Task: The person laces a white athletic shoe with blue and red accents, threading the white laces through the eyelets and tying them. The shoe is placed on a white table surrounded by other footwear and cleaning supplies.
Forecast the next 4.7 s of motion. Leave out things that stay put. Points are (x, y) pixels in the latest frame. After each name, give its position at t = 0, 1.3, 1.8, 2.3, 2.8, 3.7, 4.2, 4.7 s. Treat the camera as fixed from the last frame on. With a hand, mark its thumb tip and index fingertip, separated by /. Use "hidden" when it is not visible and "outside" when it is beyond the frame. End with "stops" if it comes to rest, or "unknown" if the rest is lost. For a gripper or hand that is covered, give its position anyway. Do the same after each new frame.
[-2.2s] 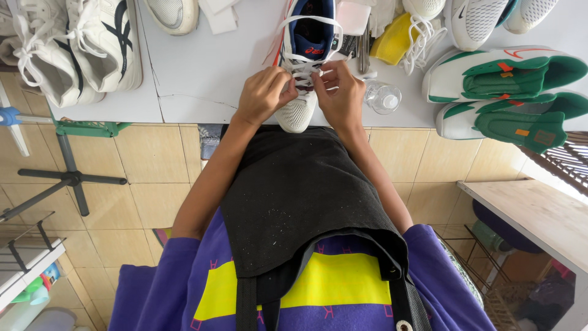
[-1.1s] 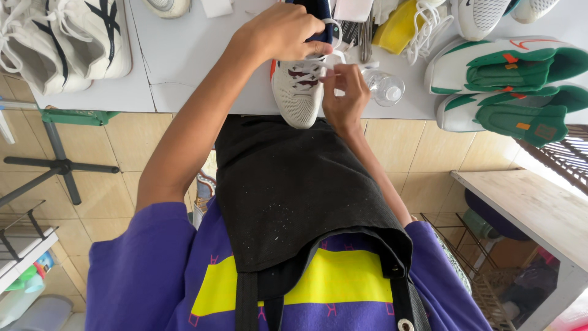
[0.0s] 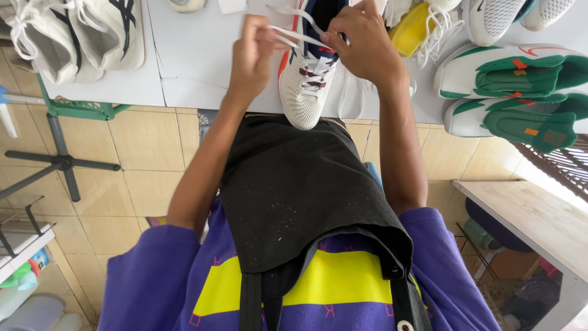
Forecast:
white shoelace: (308, 51) (396, 167) (439, 187) (326, 94) (314, 67) (320, 67) (318, 64) (316, 63)
right hand: (323, 34)/(330, 42) outside unknown

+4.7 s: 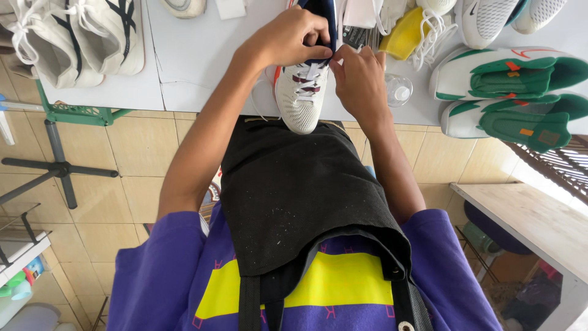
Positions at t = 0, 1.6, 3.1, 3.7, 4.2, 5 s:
white shoelace: (312, 70) (346, 166) (310, 73) stops

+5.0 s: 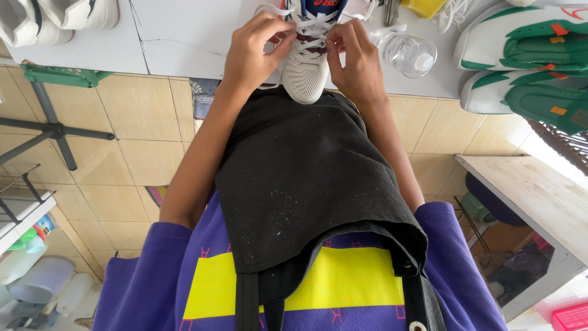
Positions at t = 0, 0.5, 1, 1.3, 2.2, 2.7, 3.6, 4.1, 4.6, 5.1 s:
white sneaker with blue and red accents: (311, 31) (311, 31) (311, 31) (311, 33) (307, 33) (302, 28) (292, 19) stops
white shoelace: (311, 35) (311, 34) (312, 34) (316, 35) (309, 35) (310, 31) (306, 38) (299, 83) (268, 269) (296, 58)
left hand: (294, 34)/(293, 30) (295, 31)/(293, 27) (294, 28)/(291, 27) (292, 30)/(294, 37) (285, 29)/(279, 48) outside/(301, 8) (207, 59)/(230, 76) (158, 35)/(264, 148) unknown
right hand: (331, 40)/(331, 40) (329, 39)/(327, 40) (329, 36)/(331, 42) (315, 57)/(343, 39) (331, 27)/(356, 12) (347, 13)/(352, 20) (410, 37)/(403, 58) outside outside outside

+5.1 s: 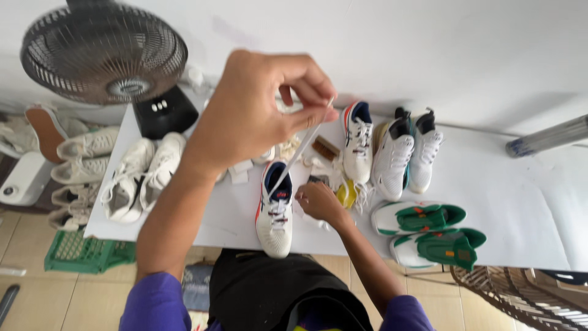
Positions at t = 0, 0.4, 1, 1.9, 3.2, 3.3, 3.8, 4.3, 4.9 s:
white shoelace: (280, 198) (286, 199) (288, 201) (288, 198) (291, 191) (291, 185) (273, 203) (275, 215) (276, 215)
left hand: (341, 118)/(331, 102) (342, 119)/(334, 102) (324, 113)/(314, 96) (327, 106)/(316, 90) (330, 84)/(315, 68) (332, 78)/(314, 63) (250, 178)/(244, 171) (270, 220)/(265, 217) (255, 217)/(251, 212)
right hand: (302, 197)/(295, 199) (339, 184)/(330, 194) (341, 120)/(370, 87) (378, 95)/(377, 93) (370, 97)/(367, 98) (370, 93)/(366, 96) (300, 192)/(301, 193) (283, 211)/(284, 210) (279, 223)/(281, 220)

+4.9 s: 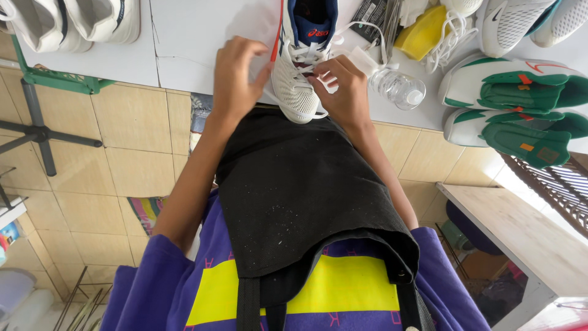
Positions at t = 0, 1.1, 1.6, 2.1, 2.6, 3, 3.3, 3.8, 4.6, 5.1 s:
white shoelace: (307, 63) (308, 64) (315, 65) (309, 64) (309, 63) (307, 59) (306, 59) (312, 60) (308, 60) (322, 71)
left hand: (273, 63)/(266, 53) (289, 78)/(298, 73) (293, 73)/(299, 79) (299, 70)/(295, 73) (290, 67)/(287, 72) (290, 58)/(287, 53) (293, 53)/(290, 47) (296, 53)/(290, 63) (334, 38)/(308, 36) (352, 98)/(344, 89)
right hand: (310, 77)/(315, 74) (308, 83)/(315, 82) (322, 80)/(321, 83) (305, 99)/(326, 82) (304, 90)/(324, 81) (321, 66)/(320, 64) (323, 63)/(325, 67) (324, 65)/(340, 54) (346, 55)/(343, 65) (342, 101)/(339, 93)

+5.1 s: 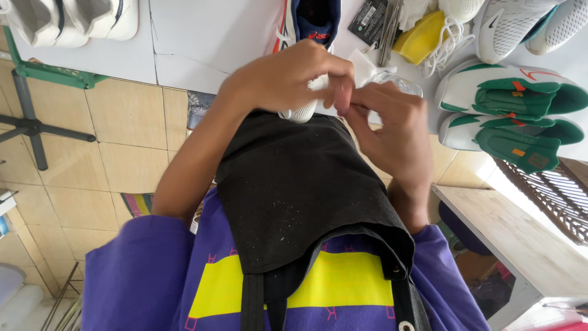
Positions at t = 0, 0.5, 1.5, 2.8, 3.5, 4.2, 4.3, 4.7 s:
white shoelace: (320, 78) (305, 76) (307, 62) (307, 51) (295, 47) (296, 49) (288, 31) (309, 54)
left hand: (350, 106)/(342, 96) (305, 87)/(323, 50) (298, 66)/(298, 88) (314, 48)/(312, 56) (287, 35)/(285, 22) (280, 21)/(281, 26) (233, 8)/(228, 13) (291, 49)/(281, 29)
right hand: (340, 108)/(336, 100) (315, 97)/(313, 95) (334, 72)/(338, 89) (307, 47)/(307, 45) (300, 23)/(298, 31) (297, 26)/(306, 32) (300, 40)/(312, 41) (311, 66)/(329, 61)

